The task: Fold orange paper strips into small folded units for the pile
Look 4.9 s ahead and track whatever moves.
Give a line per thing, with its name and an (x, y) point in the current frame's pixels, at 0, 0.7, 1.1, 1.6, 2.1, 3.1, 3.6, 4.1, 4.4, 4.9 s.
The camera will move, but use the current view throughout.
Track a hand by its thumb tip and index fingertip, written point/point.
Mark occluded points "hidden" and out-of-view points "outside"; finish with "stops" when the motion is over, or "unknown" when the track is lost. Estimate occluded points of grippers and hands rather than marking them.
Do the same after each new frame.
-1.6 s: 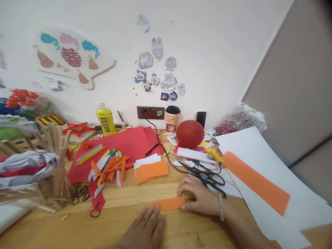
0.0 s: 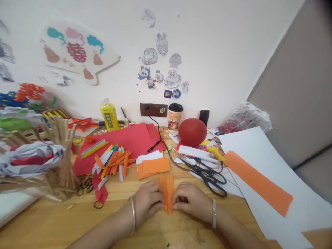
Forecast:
small orange paper strip: (167, 193) (166, 189) (167, 189) (167, 189) (163, 184) (175, 205) (169, 194) (168, 195) (168, 193) (168, 190)
left hand: (166, 201)/(165, 207) (164, 197)/(162, 200) (164, 197)/(162, 200) (164, 196)/(161, 199) (157, 188)/(157, 178) (167, 218)/(175, 220) (167, 207)/(170, 212) (166, 207)/(165, 211) (168, 202)/(165, 205) (164, 196)/(163, 199)
right hand: (172, 209)/(173, 207) (172, 200)/(173, 200) (170, 208)/(171, 199) (174, 196)/(172, 193) (169, 205)/(170, 192) (182, 184)/(179, 178) (172, 205)/(173, 207) (173, 209)/(173, 206) (171, 205)/(173, 203) (172, 198)/(174, 199)

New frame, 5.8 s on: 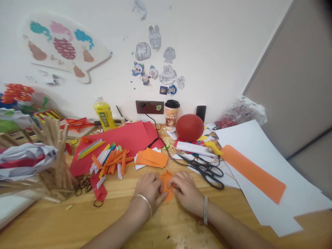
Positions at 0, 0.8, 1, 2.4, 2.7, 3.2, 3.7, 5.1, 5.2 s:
small orange paper strip: (167, 185) (171, 187) (168, 184) (166, 180) (168, 179) (167, 179) (163, 195) (164, 185) (164, 185)
left hand: (164, 191)/(160, 193) (156, 187)/(164, 183) (159, 187)/(162, 189) (157, 182)/(156, 186) (163, 184)/(167, 182) (149, 188)/(156, 185) (159, 204)/(160, 179) (157, 185)/(156, 193) (155, 185)/(154, 192)
right hand: (176, 189)/(170, 189) (182, 198)/(174, 184) (180, 189)/(178, 186) (175, 181)/(178, 184) (174, 181)/(179, 181) (177, 181)/(178, 178) (166, 197)/(166, 195) (172, 187)/(174, 188) (172, 187)/(175, 188)

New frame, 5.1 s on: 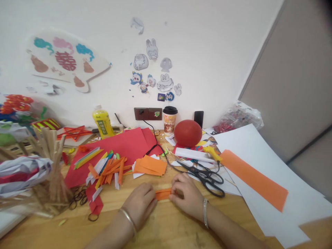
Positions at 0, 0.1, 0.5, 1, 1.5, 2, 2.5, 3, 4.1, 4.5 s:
left hand: (156, 195)/(154, 203) (154, 195)/(153, 202) (158, 196)/(160, 196) (151, 199)/(156, 201) (158, 198)/(159, 202) (157, 200)/(165, 194) (144, 226)/(155, 204) (150, 199)/(152, 198) (136, 186)/(138, 174) unknown
right hand: (171, 196)/(174, 197) (172, 196)/(174, 197) (173, 194)/(176, 191) (175, 193)/(172, 192) (169, 195)/(170, 198) (171, 190)/(176, 190) (175, 190)/(178, 188) (172, 192)/(175, 190) (205, 128)/(206, 117) (197, 124)/(198, 125)

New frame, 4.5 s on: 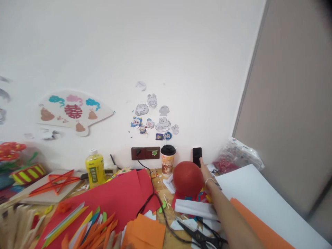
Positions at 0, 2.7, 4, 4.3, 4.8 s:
yellow hot glue gun: hidden (223, 193) (221, 206) stops
right hand: (198, 163)/(199, 162) (226, 197)/(224, 191) outside outside (154, 245)/outside

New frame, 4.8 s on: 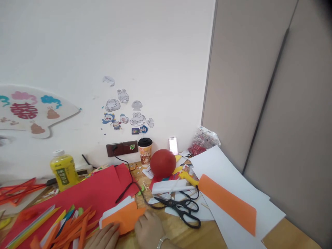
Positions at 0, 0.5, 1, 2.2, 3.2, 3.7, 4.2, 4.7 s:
small orange paper strip: hidden (125, 221) outside outside outside outside outside outside
right hand: (134, 223)/(137, 227) (134, 222)/(138, 229) outside (150, 248)/outside outside outside/(154, 245) outside/(156, 247) outside

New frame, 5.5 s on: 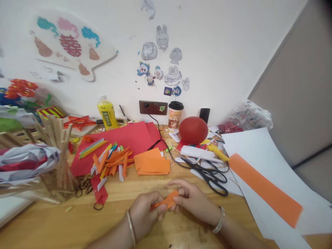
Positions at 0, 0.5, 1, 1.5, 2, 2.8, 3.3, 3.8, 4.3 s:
small orange paper strip: (167, 201) (167, 194) (172, 194) (161, 202) (169, 190) (166, 194) (165, 190) stops
left hand: (166, 205)/(160, 214) (164, 202)/(154, 208) (165, 198)/(167, 188) (162, 201)/(164, 202) (165, 206)/(166, 207) (165, 207)/(167, 211) (163, 200)/(163, 205) (166, 198)/(162, 201) (165, 200)/(161, 201)
right hand: (172, 198)/(168, 187) (176, 191)/(174, 183) (170, 196)/(168, 190) (169, 209)/(164, 209) (172, 205)/(170, 210) (173, 208)/(173, 214) (171, 202)/(173, 203) (172, 205)/(172, 200) (176, 197)/(170, 196)

